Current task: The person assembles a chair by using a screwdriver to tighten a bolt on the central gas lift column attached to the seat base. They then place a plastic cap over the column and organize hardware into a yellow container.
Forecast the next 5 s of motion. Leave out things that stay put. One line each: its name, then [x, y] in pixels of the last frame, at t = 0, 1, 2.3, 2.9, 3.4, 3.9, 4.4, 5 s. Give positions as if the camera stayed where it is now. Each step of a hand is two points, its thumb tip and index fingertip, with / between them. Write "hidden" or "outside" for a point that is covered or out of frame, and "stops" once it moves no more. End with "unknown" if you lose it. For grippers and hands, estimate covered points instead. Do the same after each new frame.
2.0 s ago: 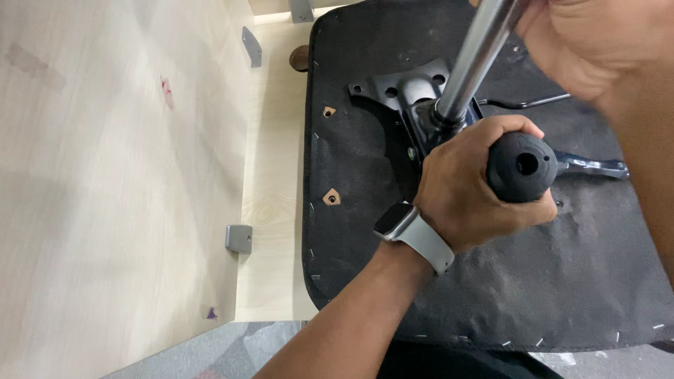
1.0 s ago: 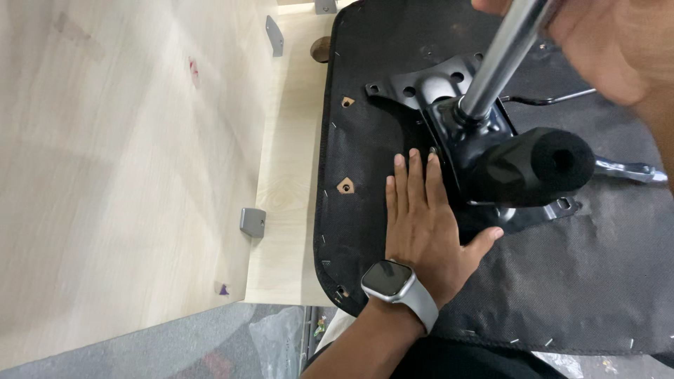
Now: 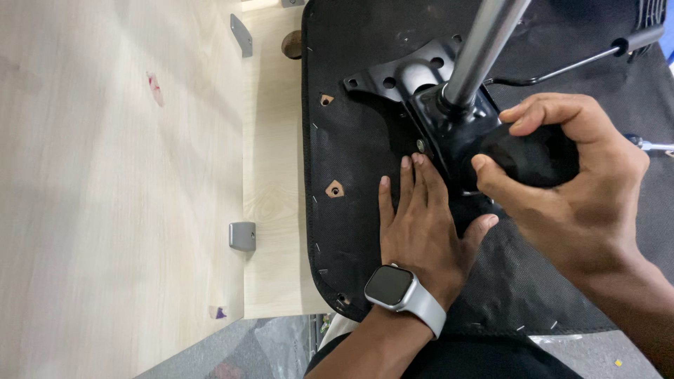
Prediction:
black-handled screwdriver: [645, 145] [585, 127] outside outside outside outside outside outside
left hand: [495, 218]/[421, 160] [515, 204]/[476, 121] [506, 193]/[485, 143] [495, 189]/[480, 134] [493, 188]/[481, 126] [495, 186]/[477, 136] [483, 194]/[463, 142] [485, 192]/[426, 102]
right hand: [482, 159]/[517, 124] [555, 151]/[552, 104] [666, 87]/outside [667, 92]/outside [665, 91]/outside [671, 88]/outside outside [660, 85]/outside

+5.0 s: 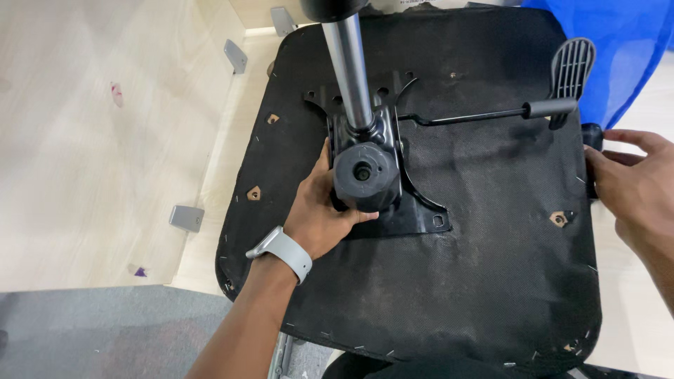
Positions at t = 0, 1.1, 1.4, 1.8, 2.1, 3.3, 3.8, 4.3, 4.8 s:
black chair mechanism with gas lift column: [361, 131] [356, 134] [346, 136] [343, 135] [347, 134] [376, 130] [372, 127] [365, 125] [372, 125]
left hand: [373, 214]/[333, 129] [368, 239]/[328, 130] [306, 123]/[295, 88] [373, 74]/[364, 60] [378, 61]/[360, 55] [410, 48]/[390, 47] [386, 63]/[376, 39] [329, 201]/[317, 162] [332, 225]/[324, 198]
right hand: [591, 152]/[619, 138] [519, 78]/[533, 45] [394, 33]/[396, 21] outside/[350, 8] outside/[370, 3] [456, 6]/outside unknown

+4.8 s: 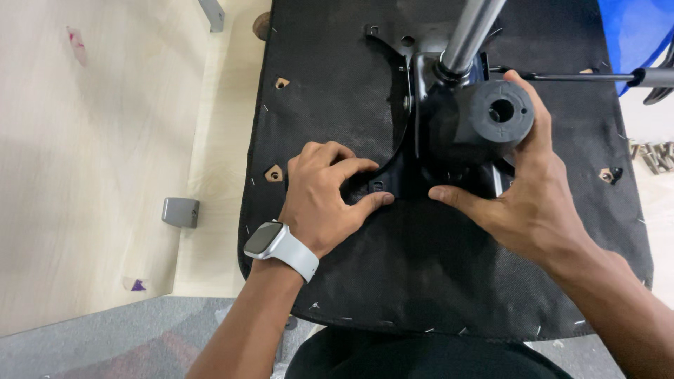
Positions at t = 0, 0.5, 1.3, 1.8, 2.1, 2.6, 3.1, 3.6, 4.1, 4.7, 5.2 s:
left hand: [389, 201]/[372, 171] [374, 172]/[375, 170] [374, 169]/[373, 171] [371, 168]/[371, 172] [370, 173]/[368, 178] [369, 177]/[366, 180] [369, 176]/[366, 179] [384, 173]/[375, 170] [382, 169]/[376, 170] stops
right hand: [438, 195]/[515, 78] [442, 166]/[518, 93] [437, 165]/[511, 92] [439, 160]/[512, 93] [440, 165]/[515, 99] [440, 171]/[515, 102] [438, 169]/[512, 96] [488, 220]/[582, 113] [514, 212]/[570, 152] [517, 207]/[557, 179] [518, 206]/[546, 203]

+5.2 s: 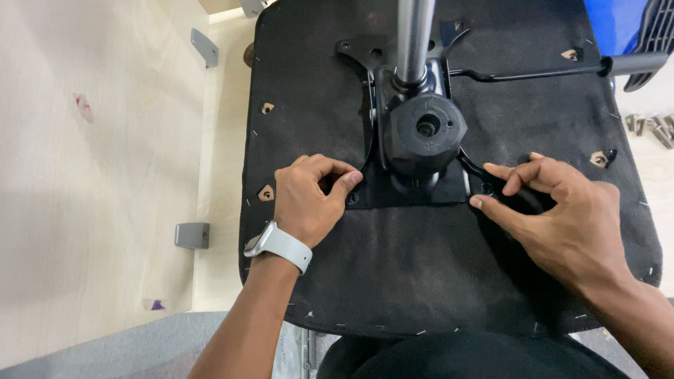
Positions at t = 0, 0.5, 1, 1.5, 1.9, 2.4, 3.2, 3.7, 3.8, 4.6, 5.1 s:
black chair mechanism with gas lift column: [410, 85] [407, 89] [407, 89] [411, 85] [411, 84] [410, 87] [410, 86] [417, 84] [418, 83] [436, 65] [436, 65]
left hand: [358, 176]/[351, 175] [350, 155]/[348, 148] [405, 106]/[429, 91] [481, 116]/[435, 78] [487, 116]/[440, 80] [486, 123]/[436, 84] [480, 132]/[427, 85] [484, 129]/[435, 81] [486, 128]/[433, 81] [484, 183]/[439, 166] [601, 169]/[612, 157]
right hand: [484, 201]/[508, 195] [503, 186]/[516, 163] [517, 146]/[534, 80] [520, 159]/[520, 103] [523, 160]/[518, 117] [520, 162]/[513, 122] [518, 172]/[508, 135] [524, 169]/[516, 136] [529, 173]/[518, 141] [664, 117]/[653, 100] outside/[668, 101]

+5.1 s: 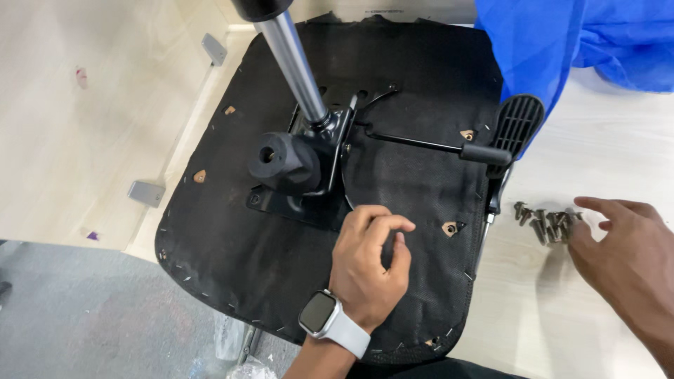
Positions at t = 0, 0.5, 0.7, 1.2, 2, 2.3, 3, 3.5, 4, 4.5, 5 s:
round yellow container: hidden hidden hidden hidden outside outside outside outside [597, 159] [536, 169] [536, 169]
left hand: [400, 237]/[406, 229] [501, 224]/[502, 217] [524, 226]/[517, 224] [551, 221]/[538, 197] [628, 190]/[611, 172] [630, 191]/[620, 176] [612, 203]/[616, 183] [617, 201]/[614, 188] [559, 180]/[556, 175] [562, 196]/[578, 188] [521, 234]/[539, 224]
right hand: [581, 225]/[584, 204] [565, 225]/[577, 212] [564, 226]/[570, 216] [567, 225]/[574, 218] [658, 208]/outside outside outside [661, 186]/outside [595, 187]/[578, 169] [532, 209]/[535, 197] [498, 240]/[511, 194]

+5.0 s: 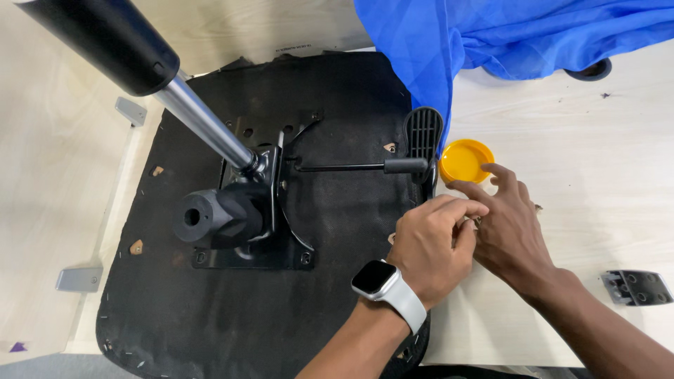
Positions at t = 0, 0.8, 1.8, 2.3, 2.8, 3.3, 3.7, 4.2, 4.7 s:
round yellow container: [465, 162] [465, 162] [465, 162] [466, 152] [474, 171] [480, 188] stops
small metal bolt: hidden hidden hidden hidden [510, 216] [491, 187] [471, 201] stops
small metal bolt: hidden hidden hidden hidden hidden hidden hidden [525, 223] [521, 202]
left hand: [469, 221]/[481, 207] [481, 238]/[468, 216] [484, 233]/[463, 174] [477, 199]/[465, 161] [484, 219]/[470, 195] [481, 239]/[471, 209] [479, 245]/[460, 199] [492, 245]/[480, 226] [490, 246]/[481, 227]
right hand: [454, 228]/[454, 184] [497, 221]/[518, 190] [481, 218]/[484, 182] [487, 218]/[487, 191] [498, 223]/[503, 209] [485, 192]/[490, 183] [504, 189]/[507, 177] [533, 227]/[523, 215] [524, 208]/[525, 202]

